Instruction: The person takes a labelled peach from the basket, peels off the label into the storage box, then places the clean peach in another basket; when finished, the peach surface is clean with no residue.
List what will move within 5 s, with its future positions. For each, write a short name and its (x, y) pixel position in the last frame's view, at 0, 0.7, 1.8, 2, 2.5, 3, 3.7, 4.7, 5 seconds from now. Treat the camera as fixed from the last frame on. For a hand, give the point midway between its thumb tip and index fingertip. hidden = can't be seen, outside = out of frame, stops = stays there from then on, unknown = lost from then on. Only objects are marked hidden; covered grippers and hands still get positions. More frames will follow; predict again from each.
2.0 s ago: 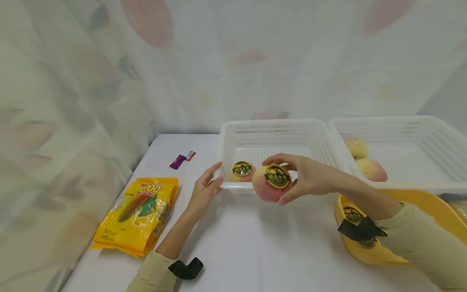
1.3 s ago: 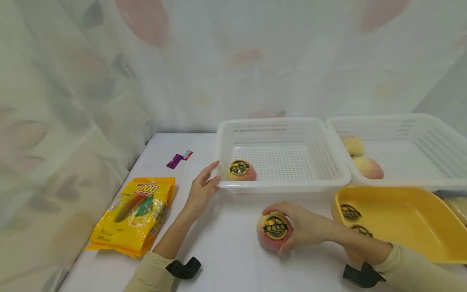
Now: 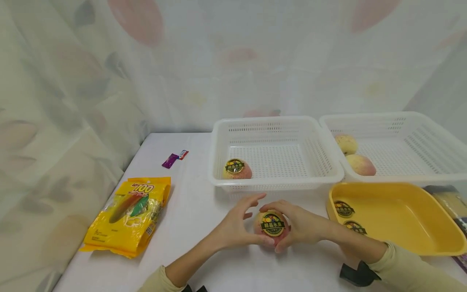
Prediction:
black and gold fruit label: (272, 225) (272, 222) (275, 220) (291, 210) (348, 202) (371, 211) stops
left hand: (264, 217) (268, 225) stops
right hand: (262, 231) (274, 212) (274, 213) (288, 204) (349, 197) (368, 207) (366, 205) (323, 200) (288, 209)

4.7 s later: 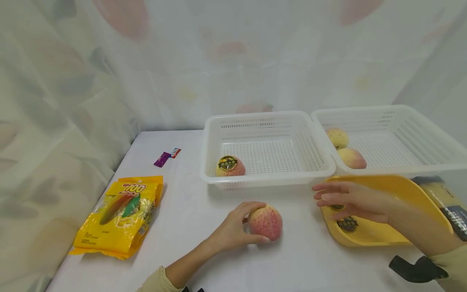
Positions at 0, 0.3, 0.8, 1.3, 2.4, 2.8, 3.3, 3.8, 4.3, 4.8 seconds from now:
pink and yellow peach: (266, 224) (266, 224) (266, 225) (267, 224) (267, 226) (267, 226) (296, 177) (344, 125) (363, 127) (373, 134)
left hand: (263, 224) (263, 224) (264, 225) (259, 217) (202, 164) stops
right hand: (315, 195) (282, 205) (259, 217) (259, 218) (260, 219) (261, 218) (293, 171) (341, 122) (363, 122) (370, 129)

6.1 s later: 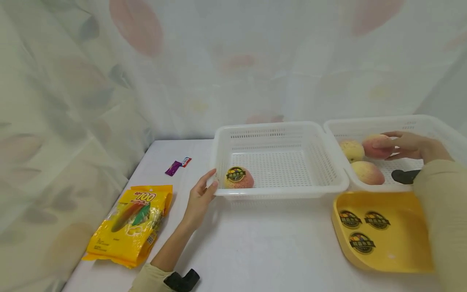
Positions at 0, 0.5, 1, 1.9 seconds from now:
right hand: (372, 142) (370, 144) (379, 139) (371, 124)

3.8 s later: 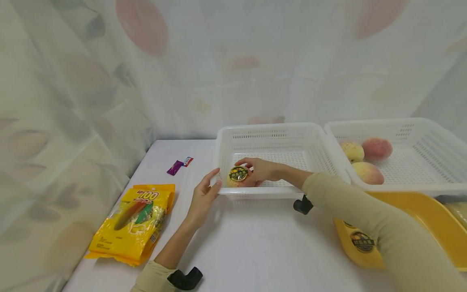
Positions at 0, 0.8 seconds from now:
yellow peach with pink blush: (241, 178) (244, 160)
black and gold fruit label: (239, 174) (247, 153)
right hand: (233, 177) (239, 158)

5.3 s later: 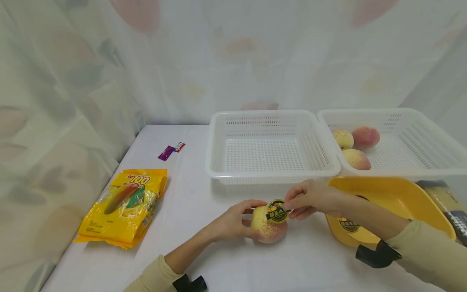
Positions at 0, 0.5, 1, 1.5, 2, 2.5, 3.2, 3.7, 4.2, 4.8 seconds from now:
black and gold fruit label: (277, 212) (323, 200) (369, 212) (376, 225) stops
left hand: (261, 222) (260, 221) (260, 222) (259, 222) (259, 222) (259, 222) (259, 223) (259, 224) (232, 182) (196, 158)
right hand: (281, 207) (326, 197) (372, 212) (376, 226) (378, 223) (362, 197) (286, 204) (261, 217) (260, 220) (260, 221)

